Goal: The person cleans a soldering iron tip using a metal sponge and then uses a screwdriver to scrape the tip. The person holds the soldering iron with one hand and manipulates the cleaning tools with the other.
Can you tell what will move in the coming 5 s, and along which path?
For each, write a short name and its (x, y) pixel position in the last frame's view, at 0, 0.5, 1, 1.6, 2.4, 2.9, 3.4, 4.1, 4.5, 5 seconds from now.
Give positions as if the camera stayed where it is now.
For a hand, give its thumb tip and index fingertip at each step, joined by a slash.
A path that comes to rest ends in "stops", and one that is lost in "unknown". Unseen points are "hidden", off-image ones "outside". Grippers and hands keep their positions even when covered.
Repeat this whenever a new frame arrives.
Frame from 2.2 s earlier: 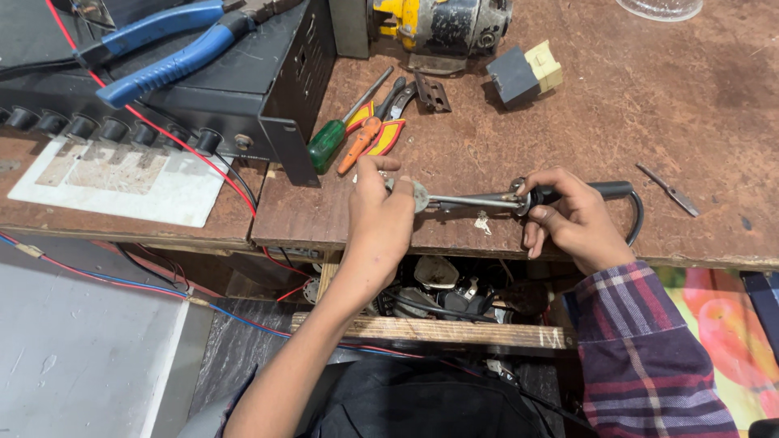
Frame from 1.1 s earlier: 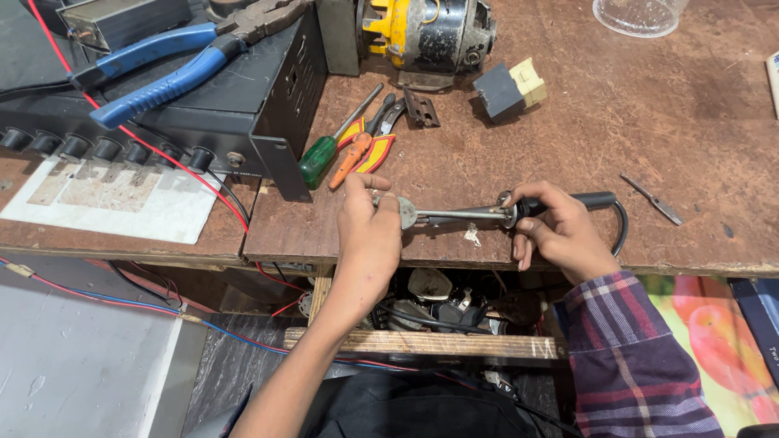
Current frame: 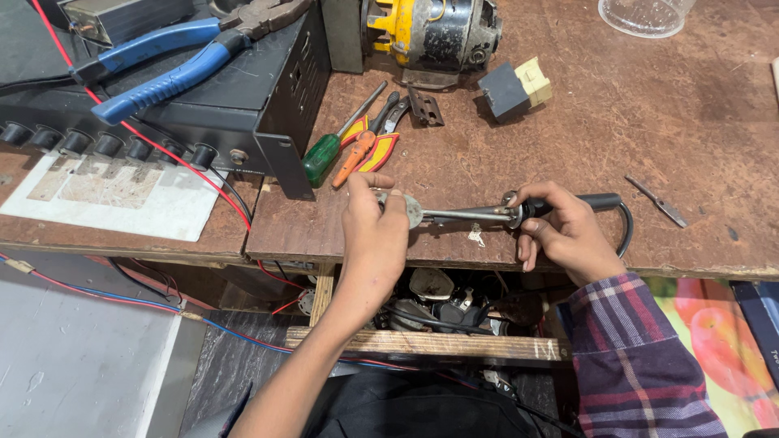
black-handled soldering iron: (521, 211) (524, 209) (526, 207) (525, 208) (519, 208) (526, 205) (529, 202) (531, 198) stops
metal screwdriver with flat notched handle: (443, 214) (446, 209) (453, 205) (451, 215) (448, 210) (453, 202) (454, 202) (458, 193) stops
left hand: (395, 191)/(386, 185) (395, 196)/(376, 171) (422, 200)/(417, 163) (416, 233)/(419, 223) (394, 226)/(420, 176) (422, 199)/(426, 170) (410, 201)/(422, 192) (424, 189)/(423, 182) (424, 225)/(408, 219) (442, 201)/(427, 186)
right hand: (526, 225)/(515, 203) (530, 221)/(519, 200) (535, 220)/(523, 198) (534, 221)/(522, 199) (525, 223)/(512, 201) (528, 219)/(519, 197) (533, 216)/(525, 195) (535, 212)/(529, 189) (539, 211)/(539, 189) (538, 211)/(536, 186)

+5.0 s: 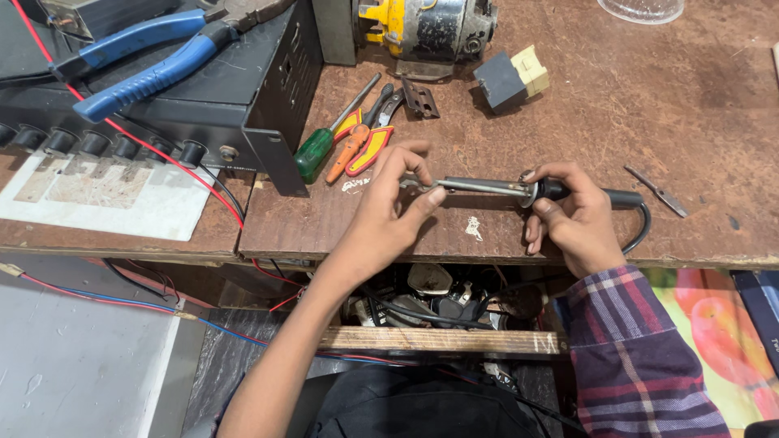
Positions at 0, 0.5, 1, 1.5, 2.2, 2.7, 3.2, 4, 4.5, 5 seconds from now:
metal screwdriver with flat notched handle: (460, 186) (455, 187) (448, 186) (455, 192) (445, 198) (446, 205) (446, 208) (452, 207) (450, 198) (448, 198)
left hand: (439, 195)/(424, 180) (419, 165)/(361, 136) (402, 169)/(396, 150) (405, 201)/(408, 191) (410, 209)/(403, 184) (403, 206)/(379, 158) (405, 215)/(397, 206) (398, 222)/(405, 218) (384, 218)/(397, 201) (392, 191)/(392, 177)
right hand: (536, 203)/(534, 178) (530, 206)/(525, 184) (525, 206)/(520, 185) (533, 199)/(531, 177) (524, 204)/(521, 182) (526, 208)/(521, 187) (527, 206)/(524, 185) (528, 206)/(522, 185) stops

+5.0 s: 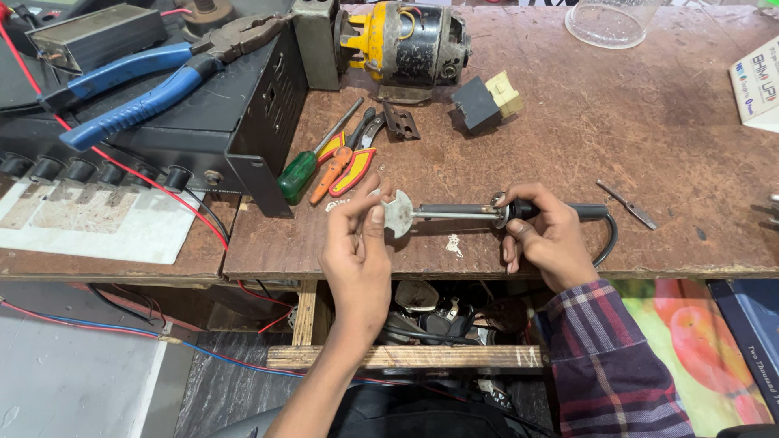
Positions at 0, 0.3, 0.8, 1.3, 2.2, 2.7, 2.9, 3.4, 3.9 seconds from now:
metal screwdriver with flat notched handle: (433, 214) (434, 216) (441, 216) (451, 217) (442, 209) (442, 211) (438, 208) (437, 220) (435, 224)
left hand: (378, 209)/(379, 195) (379, 213)/(365, 185) (388, 219)/(405, 197) (409, 231)/(438, 180) (403, 210)/(401, 200) (398, 217)/(375, 174) (396, 203)/(387, 169) (370, 234)/(378, 199) (385, 232)/(383, 212)

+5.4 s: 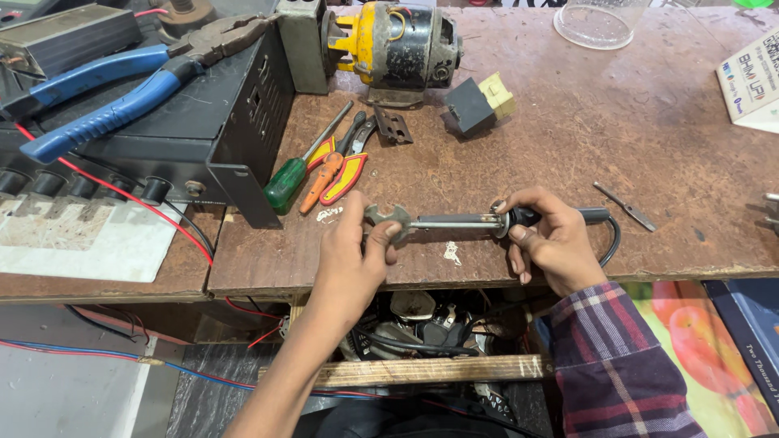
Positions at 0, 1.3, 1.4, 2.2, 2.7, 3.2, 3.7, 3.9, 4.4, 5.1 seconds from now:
black-handled soldering iron: (506, 219) (503, 215) (503, 214) (519, 216) (541, 232) (541, 233) (532, 232) (533, 232) (532, 231) (545, 220)
metal screwdriver with flat notched handle: (432, 225) (436, 228) (438, 228) (453, 192) (462, 207) (463, 207) (459, 209) (459, 213) (458, 210) (448, 198)
left hand: (394, 221)/(373, 223) (397, 233)/(399, 207) (401, 238)/(405, 202) (405, 182)/(422, 150) (427, 196)/(421, 159) (429, 197)/(419, 180) (404, 202)/(418, 179) (428, 206)/(415, 187) (423, 200)/(426, 200) (407, 170)/(406, 156)
right hand: (514, 232)/(506, 210) (508, 226)/(500, 204) (508, 226)/(499, 205) (521, 226)/(519, 204) (520, 254)/(541, 217) (523, 248)/(531, 217) (516, 246)/(527, 215) (515, 244)/(528, 215) (514, 244)/(526, 217) (526, 232)/(543, 206)

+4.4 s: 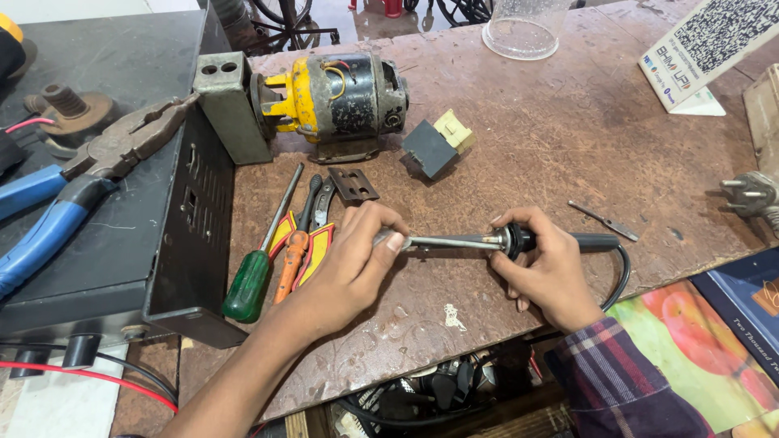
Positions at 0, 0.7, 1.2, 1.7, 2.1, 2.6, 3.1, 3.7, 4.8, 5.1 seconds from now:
black-handled soldering iron: (508, 241) (517, 228) (509, 234) (511, 235) (506, 240) (498, 249) (495, 246) (498, 246) (501, 247) (509, 247)
metal screwdriver with flat notched handle: (435, 241) (422, 232) (397, 215) (389, 210) (407, 216) (414, 229) (414, 230) (413, 229) (418, 236) (428, 237)
left hand: (398, 240)/(398, 236) (373, 212)/(369, 198) (359, 210)/(358, 203) (353, 210)/(349, 192) (367, 213)/(362, 199) (372, 217)/(367, 206) (370, 214)/(367, 203) (368, 212)/(366, 205) (382, 224)/(381, 219) (393, 233)/(388, 218)
right hand: (493, 258)/(499, 228) (503, 244)/(512, 214) (500, 238)/(492, 217) (503, 226)/(501, 218) (498, 242)/(500, 223) (489, 254)/(490, 235) (487, 253)/(482, 219) (487, 250)/(485, 231) (483, 265)/(492, 231) (492, 265)/(502, 228)

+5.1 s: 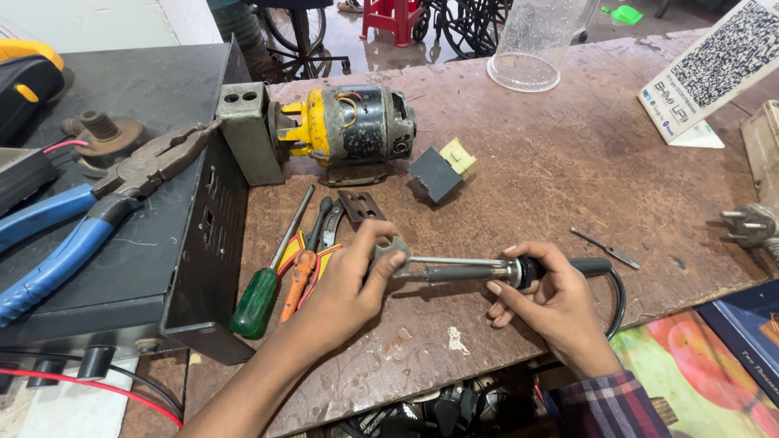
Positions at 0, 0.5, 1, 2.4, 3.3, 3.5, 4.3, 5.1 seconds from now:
left hand: (398, 254)/(393, 239) (399, 261)/(415, 248) (389, 256)/(399, 225) (400, 259)/(395, 204) (380, 265)/(396, 240) (382, 261)/(395, 240) (386, 251)/(396, 245) (393, 256)/(365, 202)

